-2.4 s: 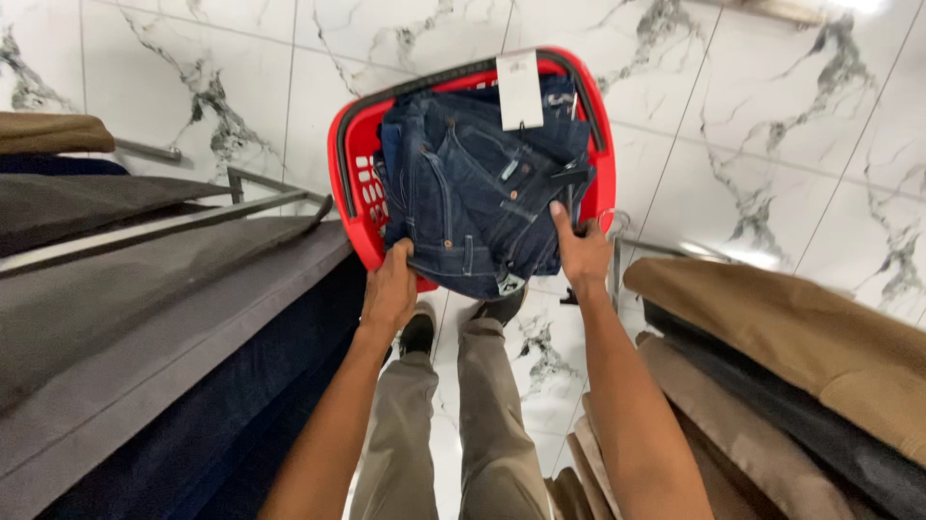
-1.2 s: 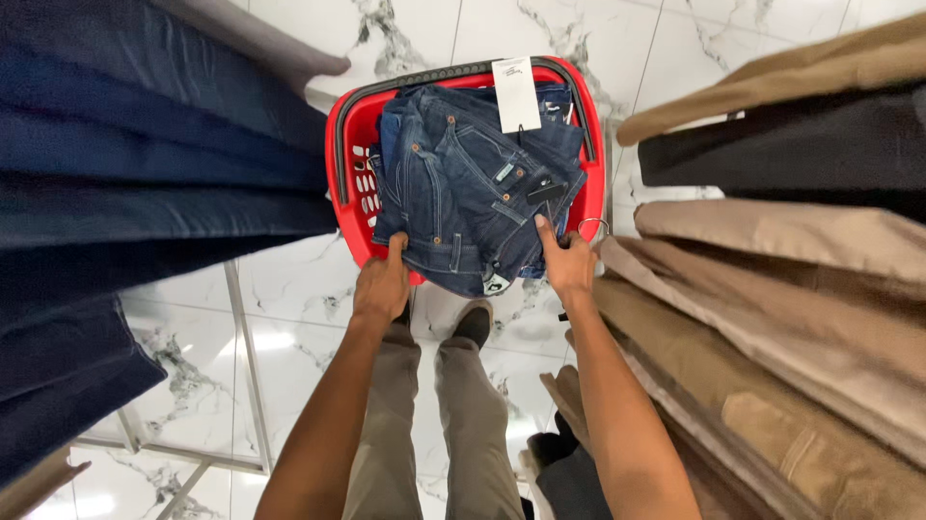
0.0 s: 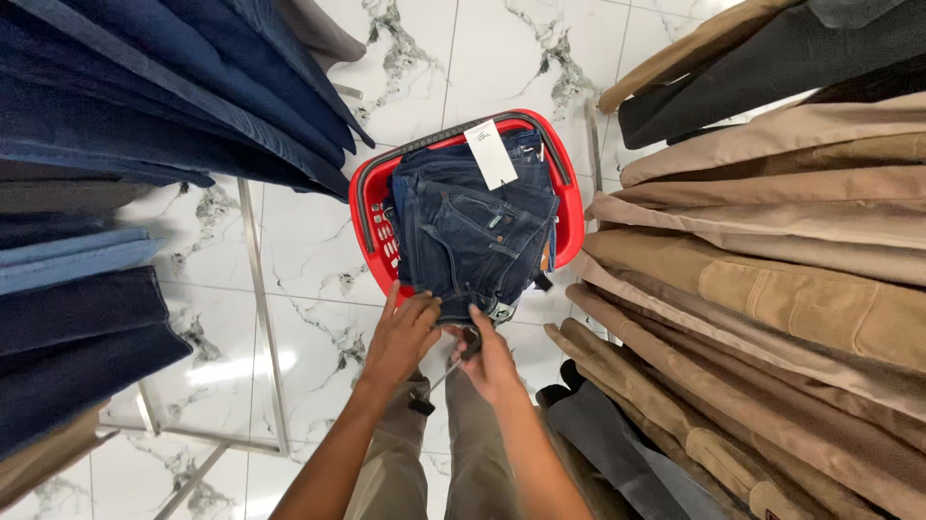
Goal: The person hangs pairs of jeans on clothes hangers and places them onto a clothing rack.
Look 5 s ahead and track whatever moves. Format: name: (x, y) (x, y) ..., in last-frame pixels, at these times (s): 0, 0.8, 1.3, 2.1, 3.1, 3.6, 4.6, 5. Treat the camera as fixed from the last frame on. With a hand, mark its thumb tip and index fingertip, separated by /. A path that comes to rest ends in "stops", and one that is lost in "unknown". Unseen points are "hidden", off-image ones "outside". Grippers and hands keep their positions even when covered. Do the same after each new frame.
dark blue jeans with C label: (470, 238) (479, 243) (461, 245) (484, 281) (456, 235) (456, 235) (448, 245) (422, 231)
black and metal clip hanger: (454, 364) (492, 336) (535, 322) (650, 180) (466, 288) (467, 274) (459, 189) (431, 162)
left hand: (443, 323)/(442, 306) (490, 234)/(504, 189) (456, 219)/(442, 189) (416, 245)/(384, 217) (426, 253)/(420, 236) (447, 262)/(447, 243) (380, 196)/(363, 179) (354, 186)/(362, 184)
right hand: (469, 305)/(462, 320) (467, 318)/(472, 318) (497, 312)/(503, 310) (638, 191)/(641, 164) (461, 298)/(464, 284) (450, 268)/(452, 242) (452, 167)/(454, 152) (405, 159)/(403, 141)

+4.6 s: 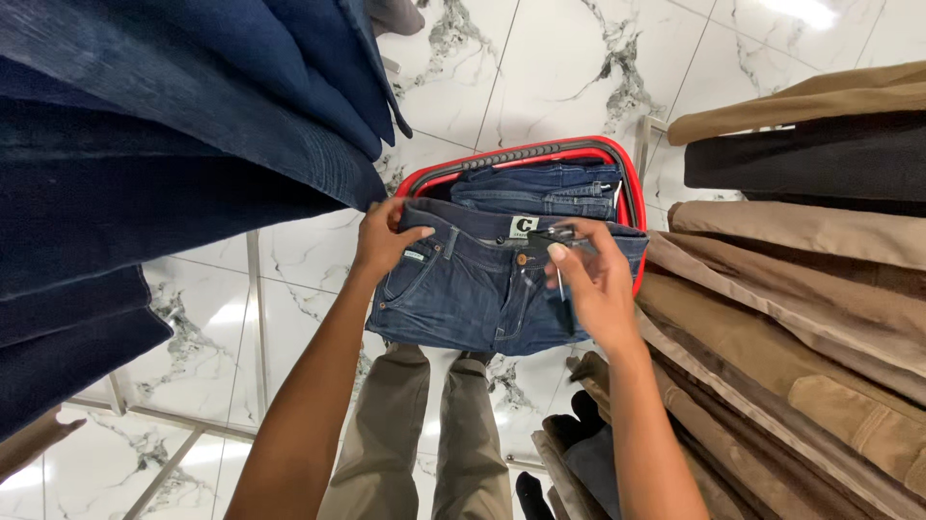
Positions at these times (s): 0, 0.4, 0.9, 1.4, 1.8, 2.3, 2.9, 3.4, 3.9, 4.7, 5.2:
dark blue jeans with C label: (492, 286) (488, 295) (492, 294) (495, 297) (495, 294) (496, 293) (500, 291) (499, 292) (511, 292) (501, 292) (516, 291)
black and metal clip hanger: (560, 274) (537, 242) (550, 248) (554, 245) (544, 234) (533, 225) (532, 222) (529, 223) (529, 221) (530, 219) (551, 222)
left hand: (429, 228)/(409, 202) (421, 239)/(428, 233) (448, 259)/(437, 254) (434, 258)/(447, 252) (431, 250)/(432, 246) (437, 247)/(429, 253) (433, 247)/(431, 256) (433, 240)/(431, 239) (430, 226)/(428, 189) (625, 230)/(620, 191) (654, 227)/(643, 209)
right hand: (557, 248)/(558, 225) (506, 234)/(501, 206) (492, 245)/(498, 221) (472, 260)/(470, 246) (467, 248)/(466, 238) (459, 243)/(458, 233) (453, 247)/(452, 236) (454, 248)/(454, 200) (612, 254)/(622, 220) (620, 252)/(624, 248) (629, 250)/(629, 249)

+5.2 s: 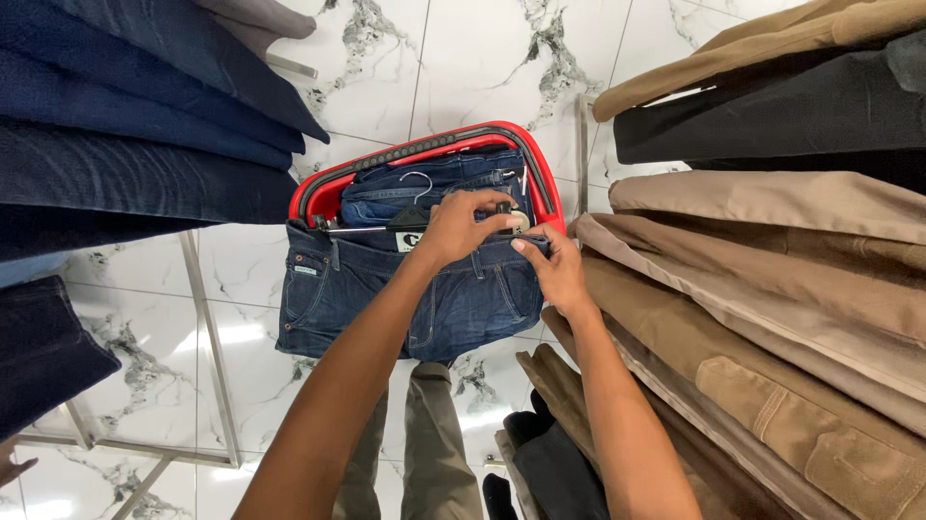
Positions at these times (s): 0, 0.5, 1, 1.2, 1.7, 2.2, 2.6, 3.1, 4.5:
dark blue jeans with C label: (409, 296) (408, 296) (408, 295) (411, 291) (406, 307) (388, 379) outside outside hidden
black and metal clip hanger: (411, 221) (412, 224) (408, 224) (413, 223) (402, 242) (404, 353) outside outside hidden
left hand: (518, 216)/(513, 197) (514, 222)/(514, 211) (509, 234)/(504, 208) (410, 188)/(405, 168) (328, 273)/(305, 233) (303, 377)/(282, 356) outside outside unknown
right hand: (515, 241)/(518, 240) (516, 239)/(514, 236) (513, 237)/(514, 235) (518, 230)/(516, 226) (493, 252)/(506, 235) (504, 362)/(504, 326) outside/(374, 508) outside unknown

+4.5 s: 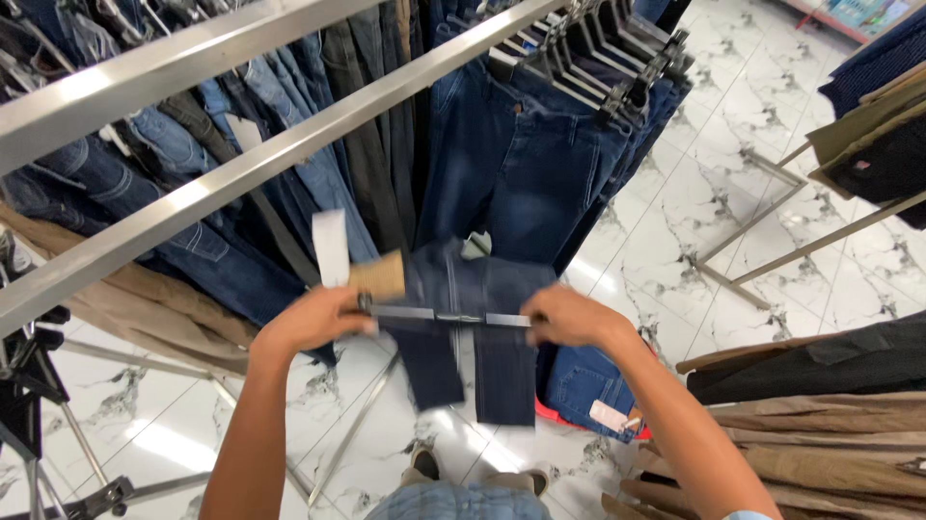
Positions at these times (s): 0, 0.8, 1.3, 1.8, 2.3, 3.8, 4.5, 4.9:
dark blue jeans with C label: (463, 325) (409, 311) (453, 242) (527, 172) (525, 151) (508, 164) (511, 162) (504, 172)
black and metal clip hanger: (454, 316) (463, 272) (489, 210) (529, 131) (533, 95) (531, 82) stops
left hand: (377, 329)/(368, 312) (400, 262)/(395, 239) (426, 189)/(422, 168) (509, 106)/(475, 48) (544, 33)/(554, 37) (418, 108)/(418, 122) (406, 124)/(397, 121) (427, 170)/(409, 162)
right hand: (530, 337)/(528, 332) (482, 302)/(478, 255) (502, 223)/(517, 240) (540, 120)/(542, 143) (534, 89)/(542, 109) (561, 183)/(602, 185) (613, 189)/(623, 190) (592, 221)/(597, 221)

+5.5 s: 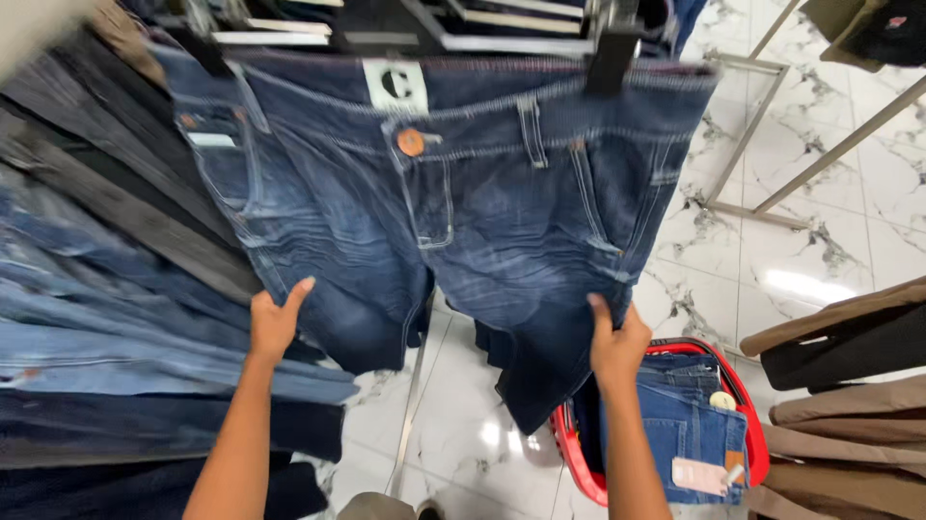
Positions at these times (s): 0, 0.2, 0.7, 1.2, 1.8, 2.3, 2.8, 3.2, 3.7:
dark blue jeans with C label: (441, 224) (443, 218) (447, 252) (458, 264) (469, 268) (480, 274) (443, 261) (455, 263) (447, 266)
left hand: (308, 275)/(305, 298) (335, 299)/(333, 314) (347, 343)/(327, 344) (480, 323)/(477, 320) (478, 388)/(470, 391) (365, 340)/(351, 333) (324, 289)/(303, 283) (363, 307)/(359, 306) (381, 352)/(373, 361)
right hand: (595, 293)/(598, 302) (569, 316)/(575, 330) (561, 343)/(564, 355) (556, 341)/(555, 354) (513, 393)/(522, 397) (454, 370)/(450, 370) (390, 294)/(415, 313) (410, 306)/(415, 301) (405, 350)/(412, 345)

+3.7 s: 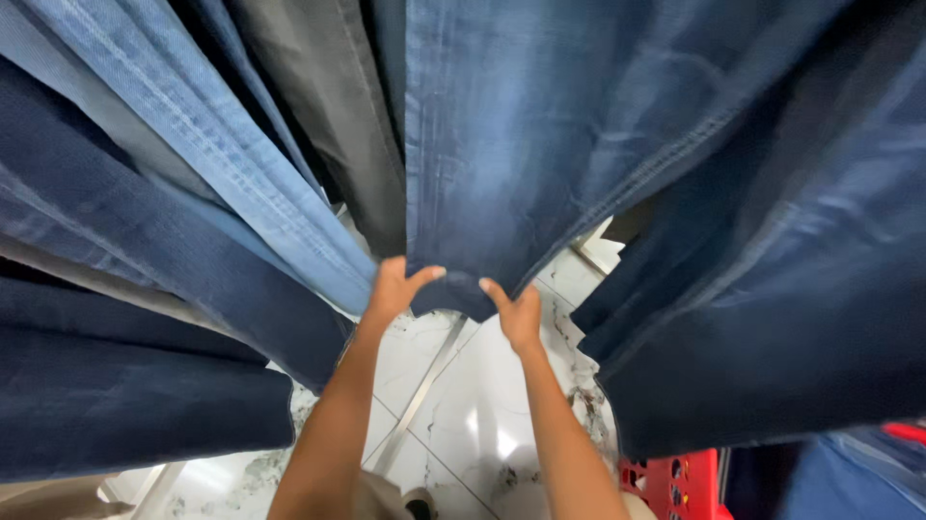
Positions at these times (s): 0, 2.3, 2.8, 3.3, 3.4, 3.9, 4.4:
left hand: (448, 264)/(429, 275) outside unknown

